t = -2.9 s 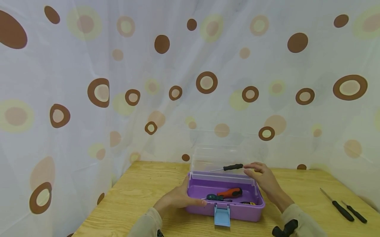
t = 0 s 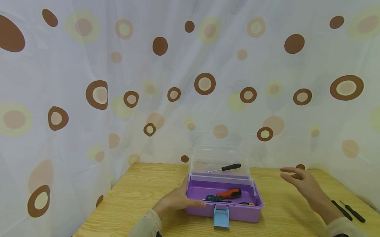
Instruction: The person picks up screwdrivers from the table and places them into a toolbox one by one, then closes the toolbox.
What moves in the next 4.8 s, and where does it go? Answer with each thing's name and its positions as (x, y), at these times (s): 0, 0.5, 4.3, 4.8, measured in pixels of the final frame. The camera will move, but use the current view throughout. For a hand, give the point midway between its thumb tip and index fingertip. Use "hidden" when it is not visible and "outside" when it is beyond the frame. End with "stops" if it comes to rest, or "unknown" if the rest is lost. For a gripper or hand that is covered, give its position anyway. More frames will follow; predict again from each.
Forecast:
long black screwdriver: (340, 208) hidden (335, 195) (331, 192)
right hand: (282, 170) (294, 175) (342, 203) unknown

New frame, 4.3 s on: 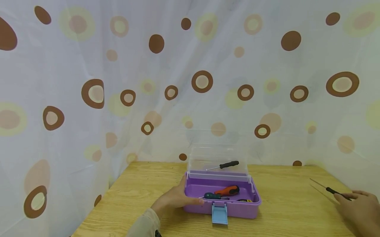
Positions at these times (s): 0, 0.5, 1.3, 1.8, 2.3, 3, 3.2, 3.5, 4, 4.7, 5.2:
long black screwdriver: (331, 191) (327, 188) (319, 182) hidden hidden (293, 174) (288, 173) (274, 171) (260, 169) (242, 168) (236, 169)

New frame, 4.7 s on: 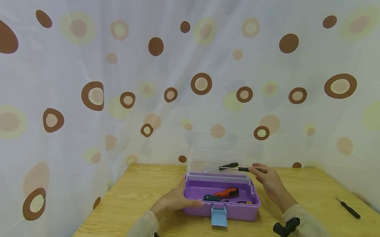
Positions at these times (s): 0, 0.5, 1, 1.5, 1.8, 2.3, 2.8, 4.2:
long black screwdriver: (242, 169) (235, 171) (233, 172) (230, 175) stops
right hand: (251, 166) (245, 167) (241, 168) (242, 166) (243, 166) (245, 166) (251, 164) (273, 166)

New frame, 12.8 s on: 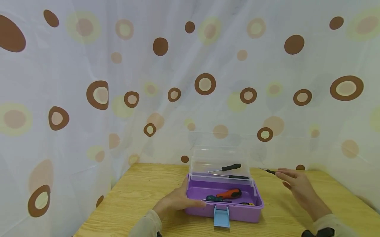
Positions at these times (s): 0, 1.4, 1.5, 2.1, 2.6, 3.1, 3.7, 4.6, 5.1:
short black screwdriver: (273, 172) (244, 176) (245, 176) (244, 177) (242, 178) (242, 178) hidden hidden hidden
left hand: (201, 184) (202, 183) (201, 183) (201, 184) (201, 183) (201, 180) (193, 162) (199, 158) (198, 159)
right hand: (275, 171) (245, 173) (245, 173) (252, 165) (249, 171) (249, 170) (260, 159) (251, 158) (249, 158)

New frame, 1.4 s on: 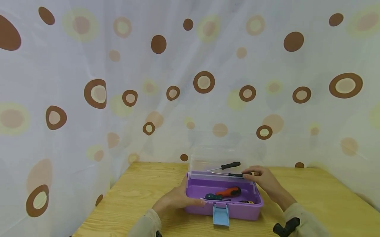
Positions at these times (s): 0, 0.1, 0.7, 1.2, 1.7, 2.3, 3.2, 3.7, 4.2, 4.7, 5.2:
left hand: (201, 182) (201, 182) (200, 182) (200, 182) (201, 178) (192, 161) (198, 157) (197, 157) (197, 157) (196, 154) (193, 153)
right hand: (245, 171) (244, 172) (251, 164) (248, 169) (248, 168) (260, 157) (250, 156) (248, 156) (248, 156) (251, 154) (252, 154)

